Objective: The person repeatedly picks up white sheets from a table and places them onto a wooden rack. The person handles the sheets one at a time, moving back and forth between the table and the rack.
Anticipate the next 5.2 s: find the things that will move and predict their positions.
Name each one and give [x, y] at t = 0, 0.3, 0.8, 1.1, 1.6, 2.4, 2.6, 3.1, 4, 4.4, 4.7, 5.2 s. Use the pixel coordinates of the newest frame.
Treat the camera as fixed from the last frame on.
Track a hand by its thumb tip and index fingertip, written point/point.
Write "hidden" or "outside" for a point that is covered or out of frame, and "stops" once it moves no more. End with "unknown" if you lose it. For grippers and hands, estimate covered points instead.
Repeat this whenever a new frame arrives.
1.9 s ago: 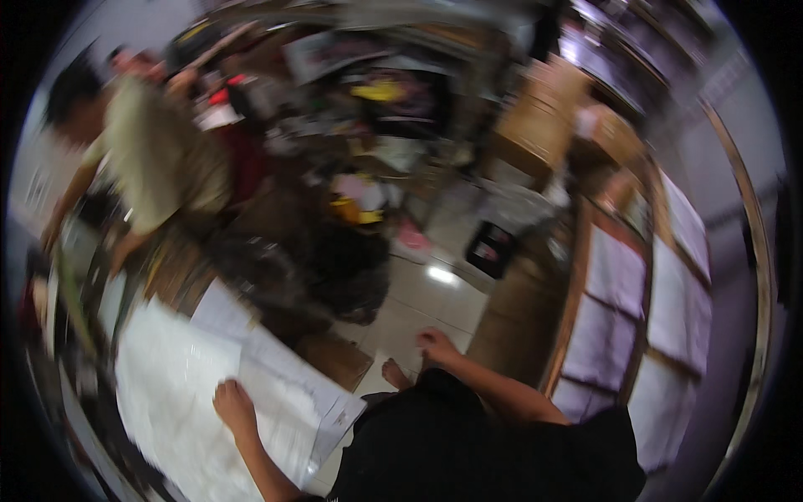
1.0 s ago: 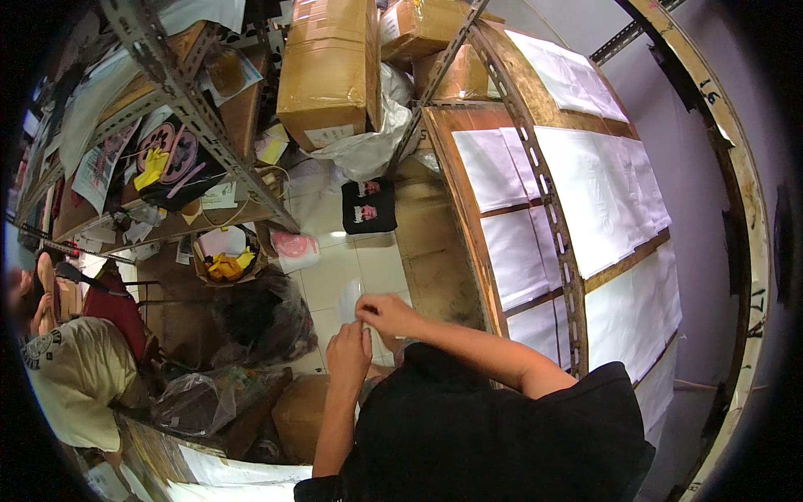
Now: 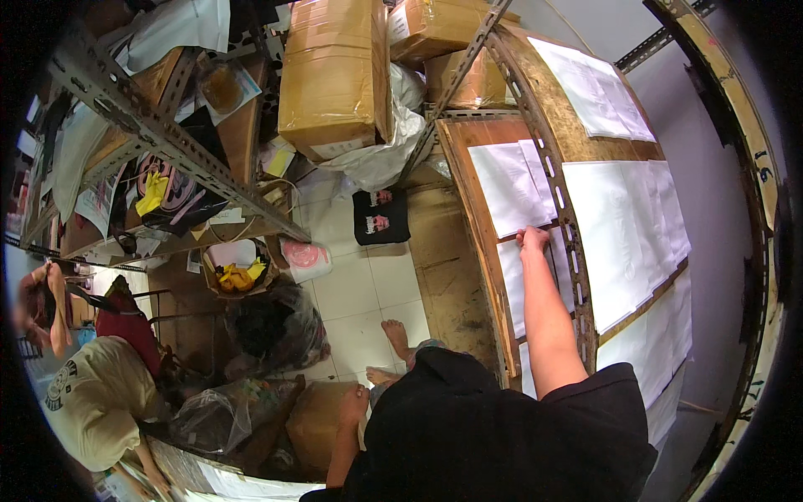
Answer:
white printed sheet: [509, 188] [507, 183] [506, 183] [507, 183] [506, 181] [516, 204] stops
white printed sheet: hidden hidden hidden hidden hidden hidden hidden outside outside outside outside [384, 430]
left hand: [366, 389]/[362, 388] [361, 385]/[359, 385] [362, 387]/[359, 387] [362, 387]/[360, 388] [363, 389]/[361, 389] [341, 443]/[331, 432] [318, 494]/[308, 488] outside [340, 487]/[342, 473] [294, 488]/[291, 476] [297, 487]/[296, 475] [303, 491]/[298, 479]
right hand: [525, 225]/[531, 227] [525, 224]/[526, 224] [522, 220]/[524, 224] [523, 222]/[526, 225] [523, 219]/[524, 223] [403, 338]/[405, 335] [407, 364]/[411, 359] [373, 376]/[376, 370] [322, 488]/[317, 487] [376, 465]/[371, 465] [380, 464]/[374, 464] [435, 379]/[436, 367]

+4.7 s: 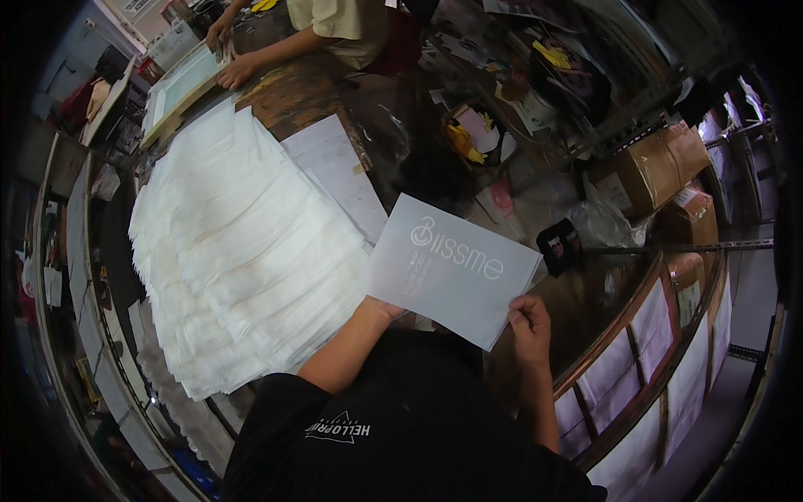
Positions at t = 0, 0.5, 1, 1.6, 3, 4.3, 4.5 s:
white printed sheet: [453, 271] [600, 299] [622, 368] [615, 405] hidden [652, 390] [652, 390]
left hand: [405, 236]/[434, 231] [377, 248]/[383, 239] [396, 290]/[397, 273] [417, 288]/[410, 275] [378, 288]/[375, 269] [470, 311]/[477, 304] [480, 330]/[486, 326]
right hand: [513, 312]/[512, 306] [558, 328]/[565, 324] [605, 412]/[604, 415] [583, 437]/[582, 437] [479, 294]/[478, 293] [483, 294]/[483, 294] [494, 312]/[492, 314]

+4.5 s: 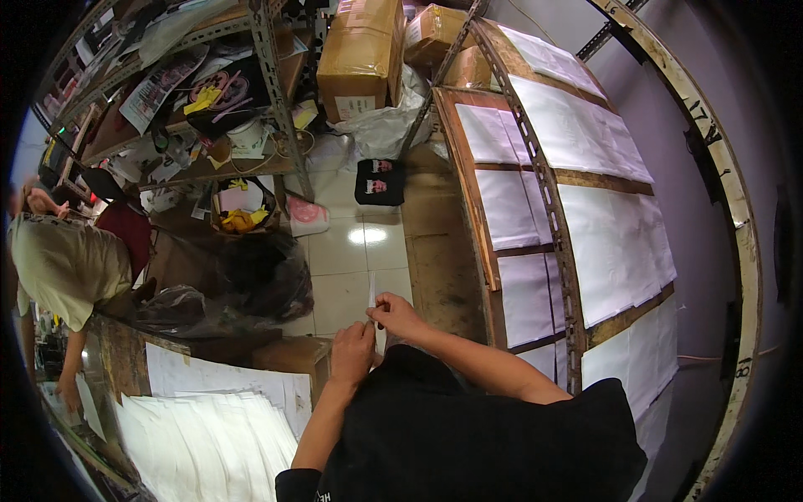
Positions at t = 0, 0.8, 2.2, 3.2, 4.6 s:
white printed sheet: [371, 296] [508, 208] [506, 209] [526, 293] [526, 293]
white printed sheet: hidden hidden hidden [101, 458] [318, 326]
left hand: [370, 337]/[369, 330] [289, 375]/[279, 365] [297, 378]/[287, 367] [274, 421]/[256, 422] [347, 365]/[342, 354]
right hand: [369, 309]/[372, 309] [523, 232]/[526, 236] [487, 245]/[496, 245] [399, 303]/[402, 302] [344, 358]/[339, 347]

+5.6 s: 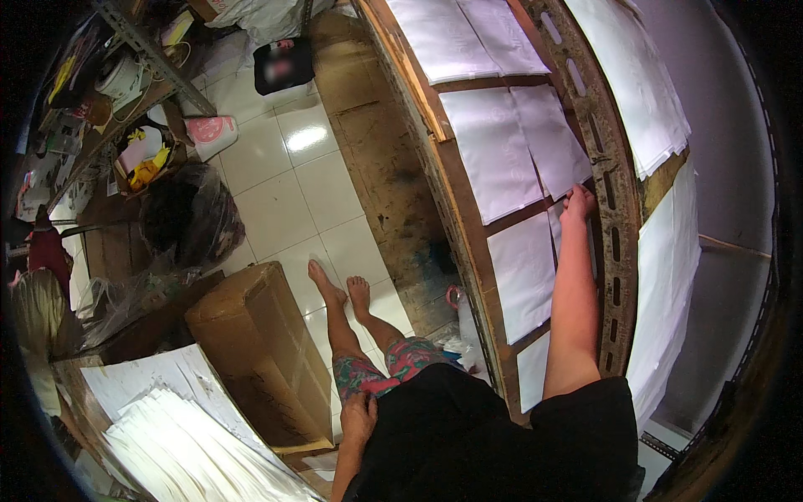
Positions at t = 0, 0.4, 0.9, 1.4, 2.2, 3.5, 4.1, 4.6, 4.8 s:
white printed sheet: [551, 141] [548, 140] [548, 139] [501, 33] stops
left hand: [373, 400]/[368, 395] [373, 396]/[368, 392] [372, 395]/[368, 390] [369, 386]/[363, 381] [270, 429]/[251, 413] [198, 494]/[186, 491] stops
right hand: [575, 182]/[575, 185] [569, 183]/[569, 186] [569, 184]/[568, 187] [542, 184]/[547, 182] [391, 262]/[392, 257] [360, 256]/[364, 250] [340, 285]/[345, 276] [347, 281]/[352, 273] [353, 280]/[356, 268]

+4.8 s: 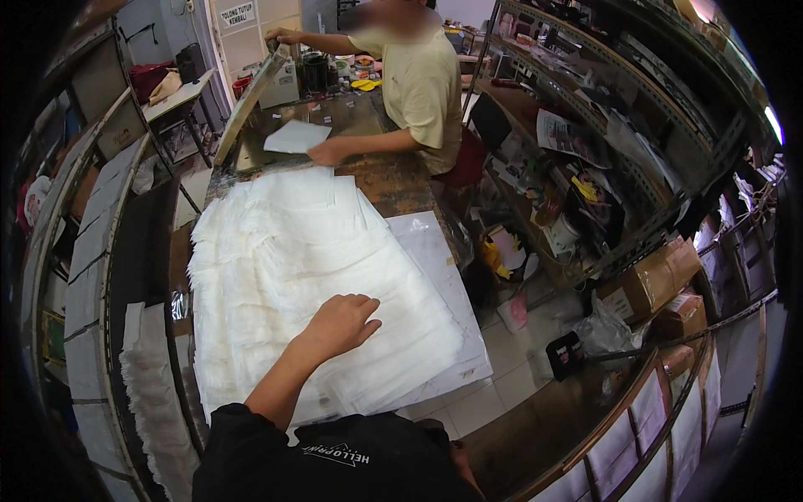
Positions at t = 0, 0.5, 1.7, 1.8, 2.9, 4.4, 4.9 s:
white printed sheet: [297, 137] [297, 137] [523, 359] [531, 369] [583, 486] [566, 496] [566, 496]
left hand: [377, 323]/[372, 309] [381, 291]/[377, 278] [474, 385]/[472, 380] [479, 397]/[477, 392] [465, 412]/[466, 404] [359, 438]/[368, 436] [360, 459]/[368, 456]
right hand: [448, 441]/[451, 442] [455, 435]/[458, 435] [492, 409]/[507, 396] [494, 410]/[509, 398] outside [531, 497]/[533, 500] [538, 444]/[541, 443]

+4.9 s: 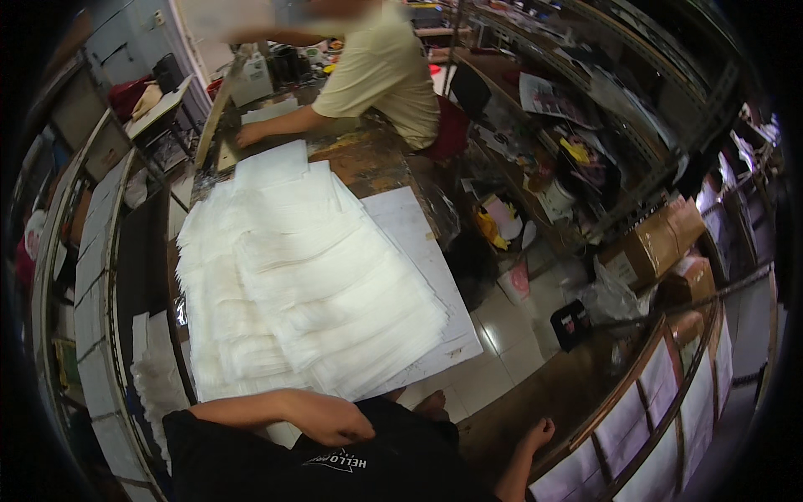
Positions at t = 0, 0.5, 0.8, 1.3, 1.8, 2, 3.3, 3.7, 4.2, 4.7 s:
white printed sheet: hidden [303, 204] [328, 206] [332, 207] [448, 316] [464, 325] [488, 380] [504, 463] outside outside
left hand: [341, 447]/[350, 444] [353, 323]/[351, 305] [340, 252]/[335, 239] [333, 236]/[332, 235] [408, 344]/[405, 341] [432, 372]/[435, 363] [432, 320]/[449, 324] [438, 361]/[445, 360] [385, 451]/[386, 449] [362, 449]/[361, 447]
right hand: [544, 420]/[547, 418] [518, 406]/[521, 403] [498, 409]/[500, 406] [478, 400]/[479, 396] [427, 353]/[423, 338] [442, 343]/[438, 339] [498, 433]/[503, 435] [498, 477]/[500, 476] outside outside

